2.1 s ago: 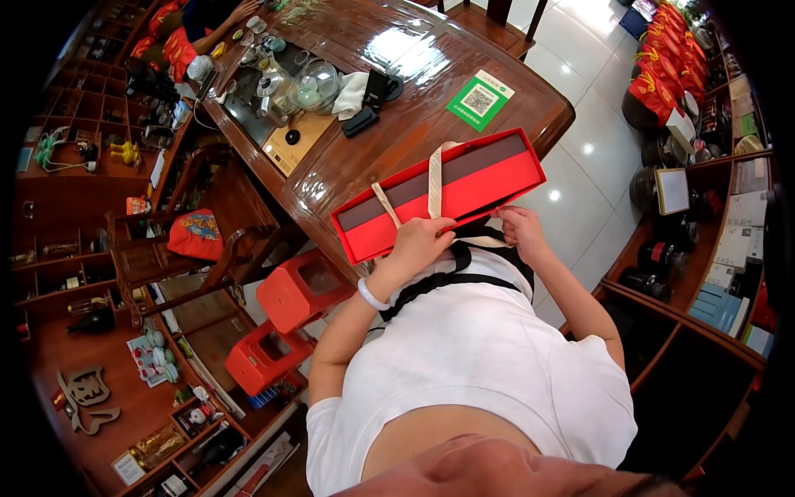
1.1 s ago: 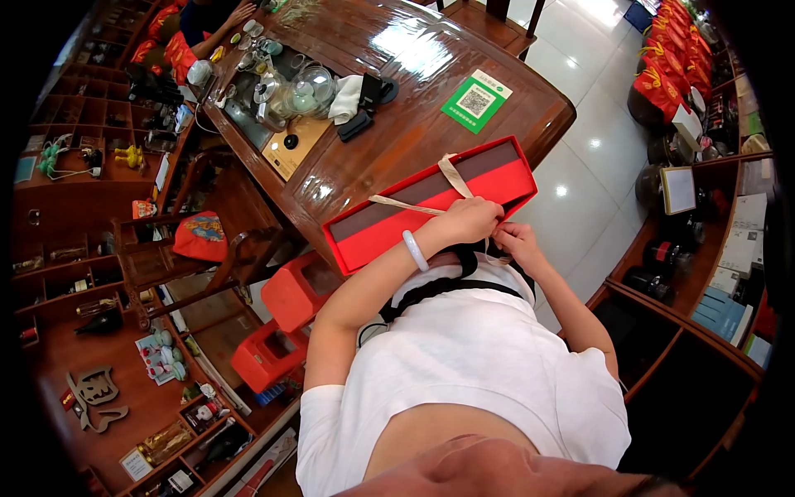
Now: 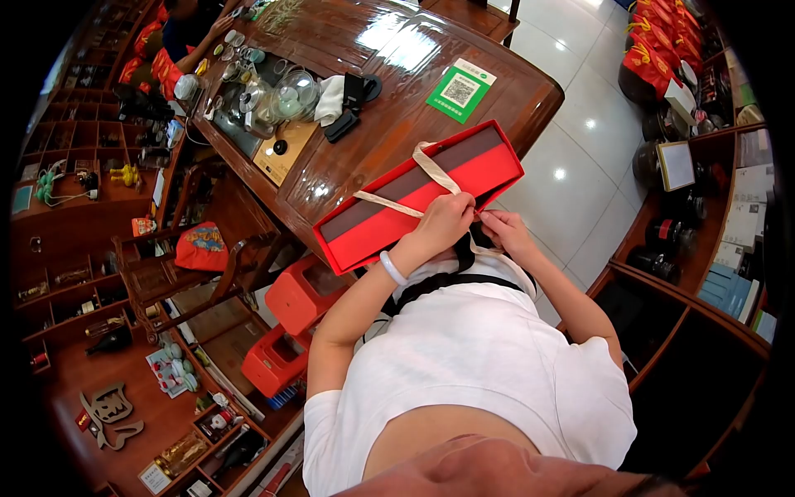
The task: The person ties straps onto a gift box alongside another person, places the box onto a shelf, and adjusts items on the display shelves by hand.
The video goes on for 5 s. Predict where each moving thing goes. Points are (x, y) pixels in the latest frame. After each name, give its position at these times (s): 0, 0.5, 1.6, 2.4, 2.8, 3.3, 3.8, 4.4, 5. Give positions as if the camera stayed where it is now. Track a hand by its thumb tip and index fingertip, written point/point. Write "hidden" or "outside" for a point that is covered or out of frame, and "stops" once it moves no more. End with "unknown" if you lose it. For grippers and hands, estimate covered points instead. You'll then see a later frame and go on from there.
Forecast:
left hand: (471, 209)/(472, 206) (469, 212)/(467, 211) (472, 212)/(474, 210) (472, 219)/(474, 219) (470, 215)/(473, 215) (474, 220)/(477, 221) (478, 229)/(477, 227) (434, 215)/(441, 208) (407, 196)/(414, 178)
right hand: (485, 213)/(474, 223) (485, 212)/(484, 229) (486, 213)/(484, 232) (487, 209)/(492, 236) (486, 208)/(488, 234) (487, 216)/(492, 237) (485, 215)/(495, 237) (541, 184)/(529, 188) (464, 210)/(453, 224)

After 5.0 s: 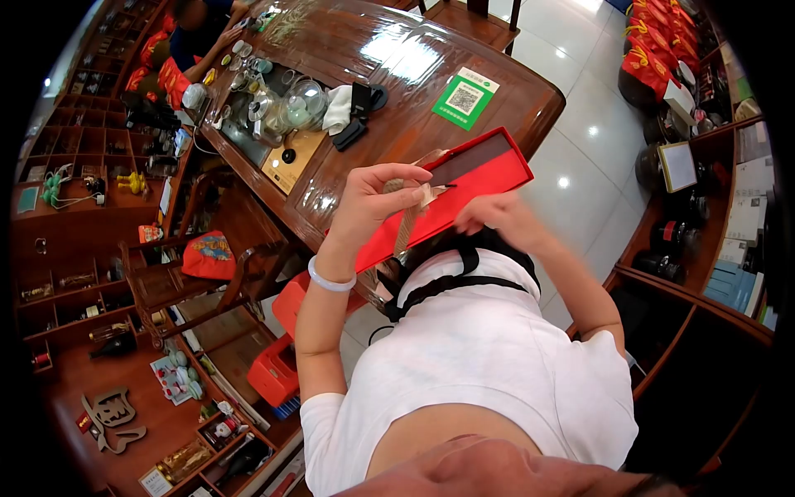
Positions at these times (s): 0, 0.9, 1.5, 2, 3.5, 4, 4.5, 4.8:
left hand: (419, 194)/(426, 177) (408, 216)/(416, 206) (356, 144)/(358, 119) (358, 140)/(364, 119) (476, 211)/(475, 205) (479, 212)/(483, 206) stops
right hand: (474, 209)/(463, 223) (549, 150)/(542, 149) (567, 157)/(557, 155) (506, 199)/(498, 202) (492, 213)/(489, 215) (492, 212)/(486, 217) (493, 204)/(488, 219) (497, 212)/(490, 226)

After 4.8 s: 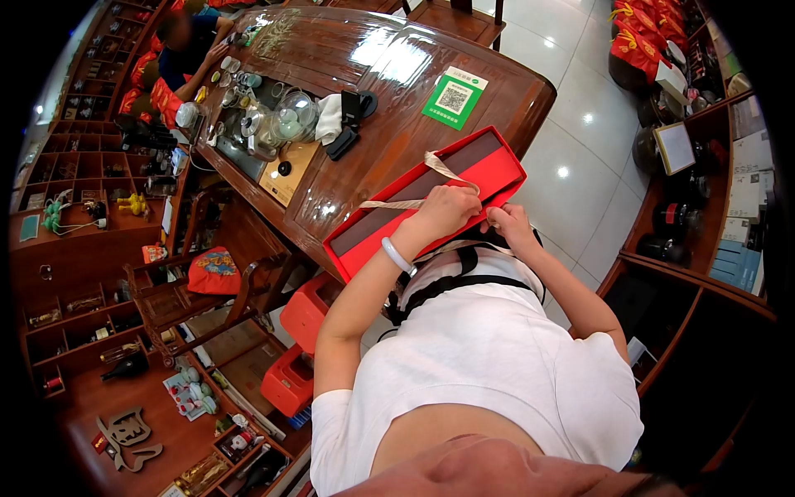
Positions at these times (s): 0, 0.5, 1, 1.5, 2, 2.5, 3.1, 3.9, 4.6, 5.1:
right hand: (492, 211)/(486, 226) (485, 209)/(484, 222) (484, 225)/(482, 221) (485, 234)/(486, 233) (486, 229)/(486, 230) (485, 229)/(486, 229) (483, 233)/(489, 233) (482, 226)/(488, 230) (489, 208)/(490, 230) (491, 212)/(495, 233)

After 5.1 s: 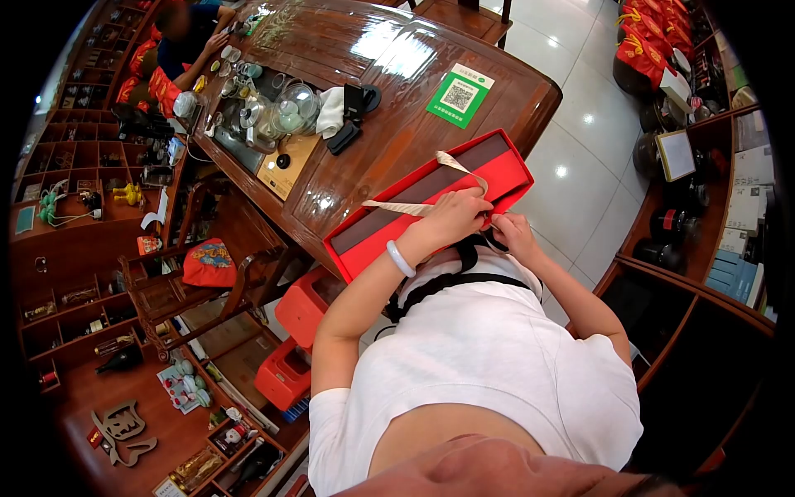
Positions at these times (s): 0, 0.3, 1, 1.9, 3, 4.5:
left hand: (482, 217)/(488, 208) (485, 223)/(485, 213) (487, 225)/(481, 221) (483, 227)/(489, 221) (430, 210)/(438, 203) (396, 202)/(400, 198)
right hand: (496, 216)/(499, 236) (495, 216)/(496, 236) (493, 229)/(489, 230) (496, 238)/(495, 239) (475, 206)/(450, 180) (466, 217)/(467, 213)

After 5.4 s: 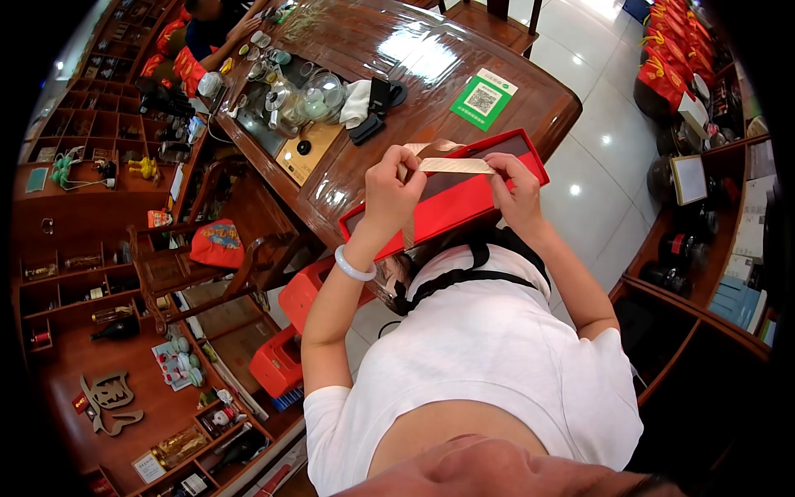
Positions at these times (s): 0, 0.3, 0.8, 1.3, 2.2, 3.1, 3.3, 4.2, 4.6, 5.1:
red gift box with beige ribbon handles: (445, 198) (444, 200) (451, 200) (431, 209) (560, 261) (701, 198) (718, 209) (747, 178) hidden (757, 167)
small pinkish wiping cloth: (391, 275) (391, 275) (391, 275) (391, 275) (389, 261) (559, 146) (620, 140) (738, 133) hidden hidden
left hand: (414, 169)/(409, 166) (422, 181)/(413, 167) (437, 205)/(433, 182) (341, 238)/(341, 232) (397, 265)/(384, 253) (574, 152)/(579, 147) (625, 141)/(631, 142) unknown
right hand: (491, 175)/(492, 165) (494, 173)/(497, 155) (448, 192)/(446, 146) (430, 187)/(429, 181) (582, 227)/(579, 224) (705, 185)/(703, 184) (723, 201)/(722, 201) (749, 179)/(748, 180) unknown

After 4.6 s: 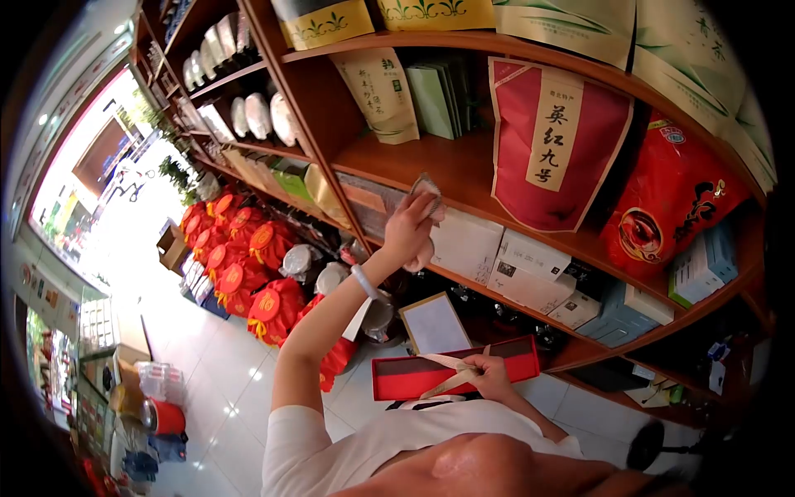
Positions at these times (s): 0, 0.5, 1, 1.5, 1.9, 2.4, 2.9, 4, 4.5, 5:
red gift box with beige ribbon handles: (455, 372) (442, 324) (443, 340) (426, 326) (400, 308) (327, 222) (324, 183) (324, 149) (332, 142) (343, 148)
small pinkish wiping cloth: (426, 220) (467, 168) (510, 151) (441, 170) (360, 162) (333, 288) (346, 300) (369, 257) (381, 245) (385, 245)
left hand: (428, 220)/(432, 196) (460, 162)/(464, 154) (505, 143)/(506, 142) (424, 167)/(424, 166) (356, 148)/(356, 142) (342, 278)/(346, 281) (351, 258)/(366, 262) (356, 206)/(359, 221) (364, 192)/(365, 210) (365, 195)/(367, 213)
right hand: (458, 372)/(457, 366) (438, 338)/(442, 333) (443, 363)/(450, 358) (443, 353)/(443, 345) (443, 325)/(444, 313) (386, 155)/(371, 136) (290, 40)/(286, 35) (303, 33)/(304, 28) (307, 30)/(308, 25) (322, 60)/(324, 58)

